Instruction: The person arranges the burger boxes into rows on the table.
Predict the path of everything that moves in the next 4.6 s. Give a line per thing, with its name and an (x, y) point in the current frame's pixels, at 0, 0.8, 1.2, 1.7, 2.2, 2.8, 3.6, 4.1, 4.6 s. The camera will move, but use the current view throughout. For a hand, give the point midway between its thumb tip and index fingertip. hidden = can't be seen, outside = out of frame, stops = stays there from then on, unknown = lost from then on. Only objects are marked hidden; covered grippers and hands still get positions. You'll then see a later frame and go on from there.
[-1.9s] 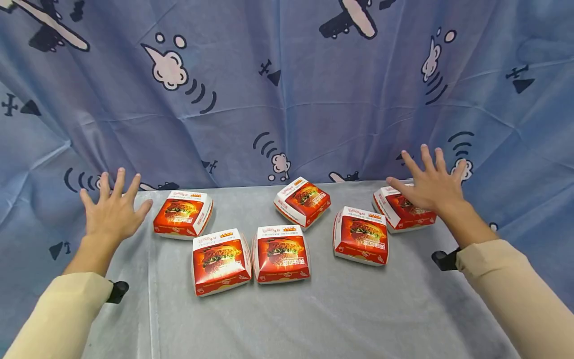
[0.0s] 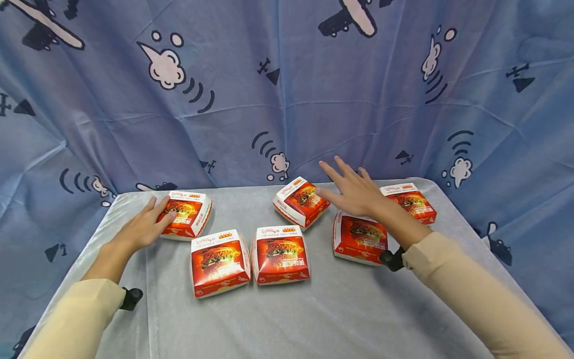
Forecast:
red and white burger box: (184, 214) (193, 211) (202, 209) (216, 208) (224, 207) (229, 208) (237, 209) stops
left hand: (184, 203) (190, 199) (197, 199) (212, 198) (219, 200) (225, 201) (232, 202) (236, 201) (239, 205)
right hand: (328, 176) (304, 173) (292, 175) (275, 181) (262, 190) (256, 204) (260, 213) (263, 210) (265, 209)

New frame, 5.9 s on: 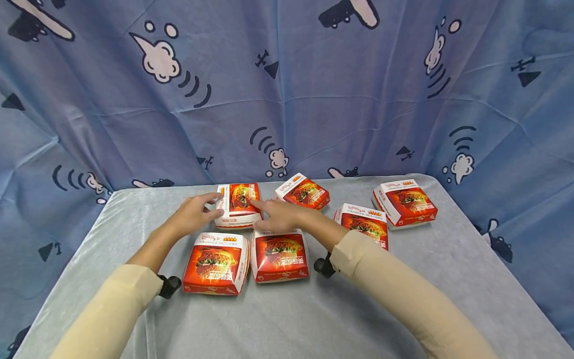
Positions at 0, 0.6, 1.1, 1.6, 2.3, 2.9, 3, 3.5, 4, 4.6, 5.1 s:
left hand: (233, 202) (234, 206) (236, 200) (238, 206) (234, 202) (234, 201) (233, 201) (231, 201) (230, 201) (230, 202) (223, 208)

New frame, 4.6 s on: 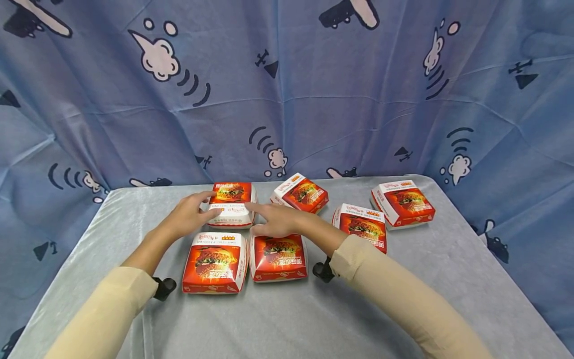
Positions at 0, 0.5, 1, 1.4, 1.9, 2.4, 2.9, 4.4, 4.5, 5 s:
red and white burger box: (215, 262) (215, 262) (215, 262) (221, 262) (230, 262) (234, 262) (234, 265) (228, 264) stops
red and white burger box: (278, 252) (278, 252) (278, 252) (283, 252) (292, 251) (296, 251) stops
left hand: (229, 202) (221, 208) (222, 237) (226, 238) (235, 239) (241, 241) (238, 239) (237, 238) (239, 239) (238, 246)
right hand: (257, 217) (257, 219) (249, 234) (248, 238) (255, 240) (257, 241) (254, 242) (255, 246) (255, 245) (251, 240)

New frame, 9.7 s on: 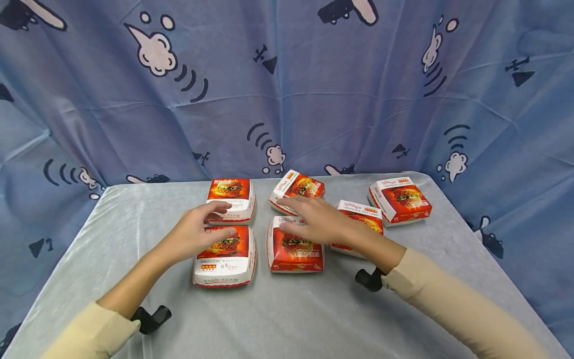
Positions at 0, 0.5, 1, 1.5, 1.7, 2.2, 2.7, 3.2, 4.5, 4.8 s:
red and white burger box: (295, 244) (295, 244) (295, 244) (295, 250) (295, 254) (294, 254) (295, 255) stops
left hand: (244, 219) (270, 216) (286, 225) (293, 232) (295, 236) (293, 241) (293, 242) (292, 243) (301, 246) (300, 246)
right hand: (288, 213) (312, 217) (311, 226) (310, 232) (309, 236) (311, 234) (315, 238) (317, 240) (315, 236) (316, 234)

